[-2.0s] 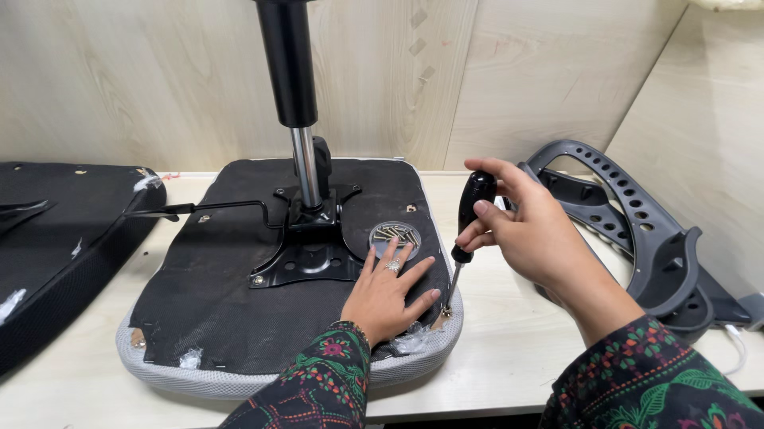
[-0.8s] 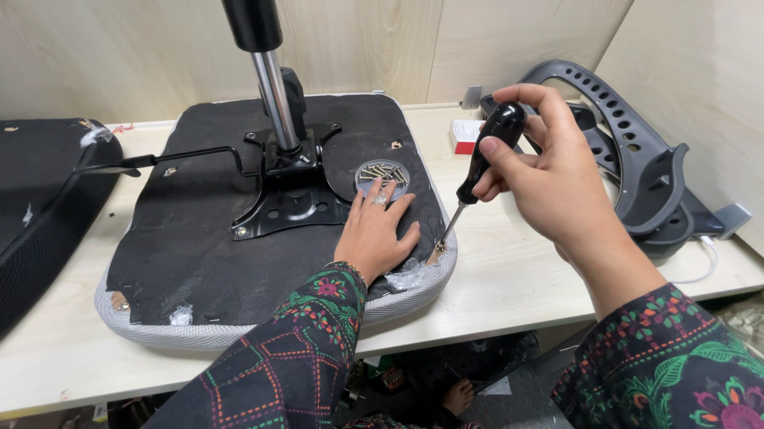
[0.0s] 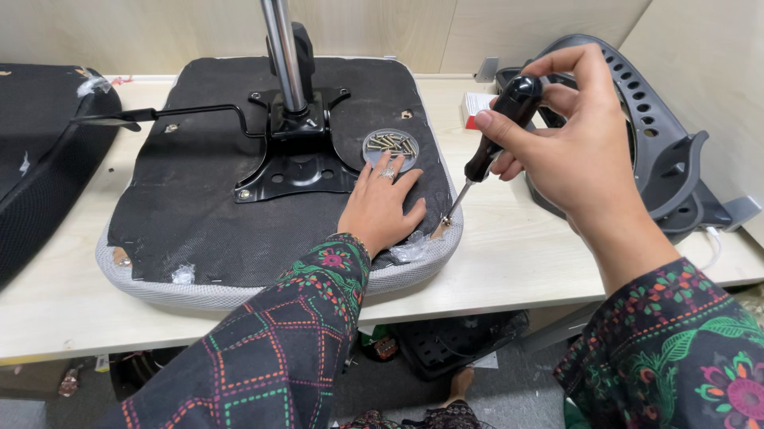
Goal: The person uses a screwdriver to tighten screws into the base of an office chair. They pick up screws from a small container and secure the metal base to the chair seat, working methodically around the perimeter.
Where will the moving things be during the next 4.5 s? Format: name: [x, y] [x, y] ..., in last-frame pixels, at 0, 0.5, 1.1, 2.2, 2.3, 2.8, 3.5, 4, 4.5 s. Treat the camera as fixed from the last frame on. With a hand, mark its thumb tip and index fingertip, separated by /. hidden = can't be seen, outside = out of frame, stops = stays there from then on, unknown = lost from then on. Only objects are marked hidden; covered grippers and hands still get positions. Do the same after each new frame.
black-handled screwdriver: [491, 149] [486, 144] [486, 143] [489, 138] [488, 135] [492, 130] [483, 123] [498, 135] [494, 130]
left hand: [421, 202]/[417, 171] [421, 202]/[414, 173] [420, 200]/[413, 171] [421, 199]/[412, 173] [422, 200]/[413, 173] [424, 198]/[416, 172] [431, 189]/[427, 147] [421, 172]/[405, 144] [421, 170]/[408, 154]
right hand: [485, 118]/[533, 73] [492, 111]/[518, 67] [492, 110]/[526, 70] [488, 84]/[501, 68] [509, 70]/[500, 64] [491, 78]/[498, 63] [491, 83]/[474, 62] [496, 90]/[508, 68] [499, 71]/[530, 63]

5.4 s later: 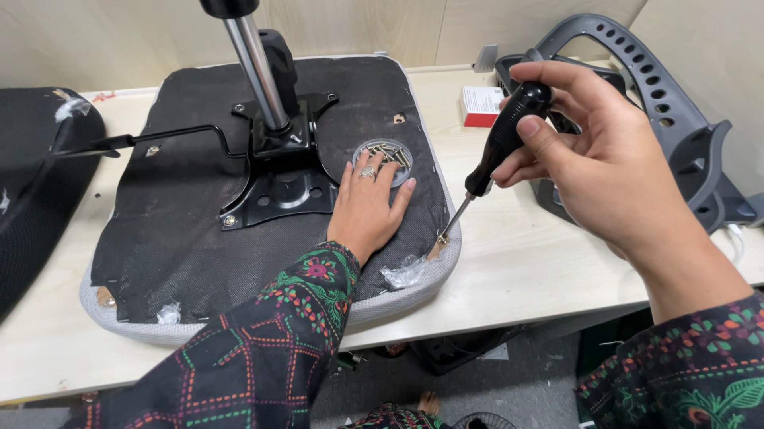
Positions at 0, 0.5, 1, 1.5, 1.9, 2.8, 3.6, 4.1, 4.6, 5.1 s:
black-handled screwdriver: [494, 157] [487, 162] [479, 142] [503, 147] [516, 143] [513, 150] [498, 146] [496, 151] stops
right hand: [517, 123]/[515, 76] [488, 136]/[508, 84] [462, 90]/[502, 54] [503, 83]/[529, 61] [538, 92]/[514, 78] [508, 113]/[518, 65] [512, 96]/[484, 59] [505, 116]/[491, 70] [482, 118]/[505, 75] [500, 99]/[495, 78]

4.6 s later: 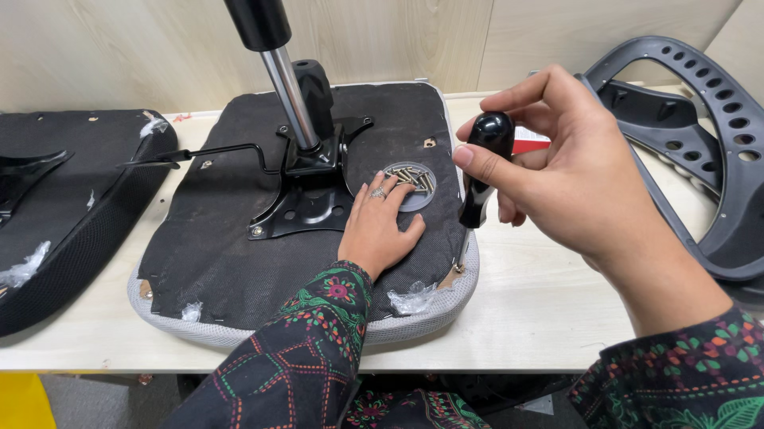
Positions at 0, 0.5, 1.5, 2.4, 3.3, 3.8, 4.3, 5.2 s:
right hand: [463, 151]/[494, 108] [478, 133]/[482, 111] [484, 115]/[465, 109] [461, 145]/[480, 121] [457, 127]/[454, 113] [450, 120]/[445, 109] [456, 138]/[493, 119] [509, 141]/[481, 102]

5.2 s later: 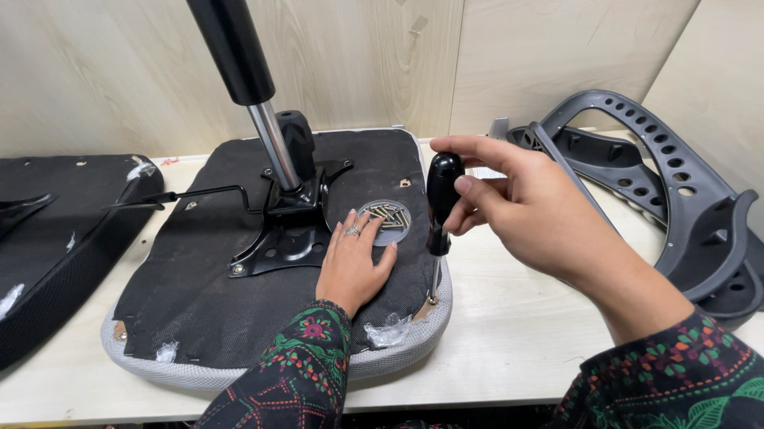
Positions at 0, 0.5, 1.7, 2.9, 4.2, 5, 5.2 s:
right hand: [460, 183]/[436, 151] [443, 194]/[443, 146] [443, 192]/[452, 158] [424, 192]/[428, 158] [439, 171]/[437, 149] [432, 187]/[444, 158] [425, 190]/[436, 152]

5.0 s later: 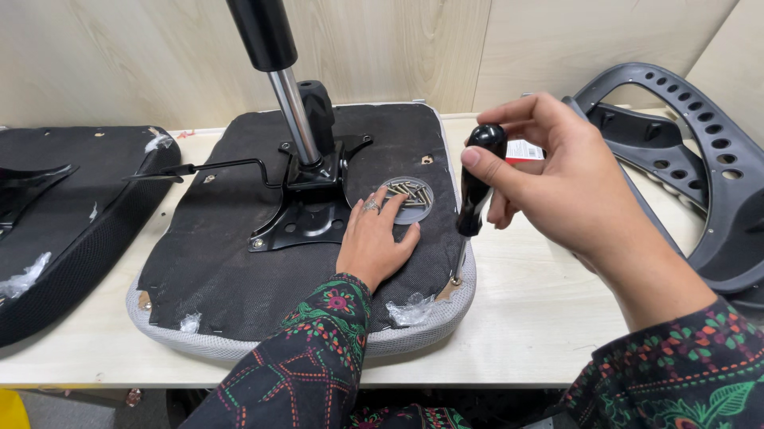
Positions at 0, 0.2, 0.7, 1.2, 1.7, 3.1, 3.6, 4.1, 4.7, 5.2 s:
black-handled screwdriver: [475, 199] [474, 200] [480, 199] [481, 201] [477, 200] [464, 197] [464, 197] [470, 191] [483, 188] [495, 200]
left hand: [415, 226]/[401, 192] [416, 226]/[400, 192] [415, 226]/[400, 194] [415, 227]/[400, 195] [415, 227]/[400, 194] [395, 215]/[399, 193] [384, 220]/[390, 194] [382, 221]/[390, 197] [380, 218]/[389, 194] [386, 213]/[388, 193]
right hand: [472, 158]/[485, 128] [465, 162]/[477, 121] [475, 149]/[500, 125] [471, 154]/[498, 133] [469, 147]/[491, 133] [446, 137]/[471, 132] [453, 145]/[445, 130] [461, 147]/[458, 120] [486, 136]/[474, 110] [477, 159]/[520, 142]

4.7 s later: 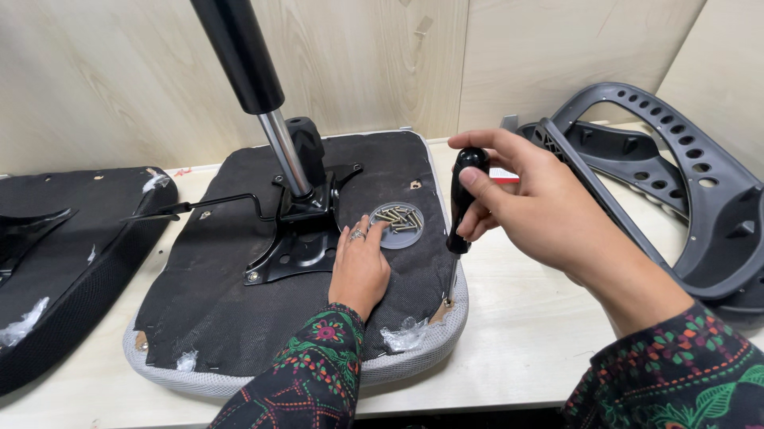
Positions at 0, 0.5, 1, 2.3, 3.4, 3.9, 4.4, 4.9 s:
black-handled screwdriver: [462, 218] [474, 228] [466, 226] [464, 222] [481, 224] [477, 225] stops
right hand: [460, 171]/[449, 146] [454, 191]/[494, 173] [468, 185]/[475, 169] [468, 170]/[466, 155] [478, 176]/[486, 160] [482, 182]/[466, 170] [468, 182]/[458, 166] [468, 184]/[456, 157]

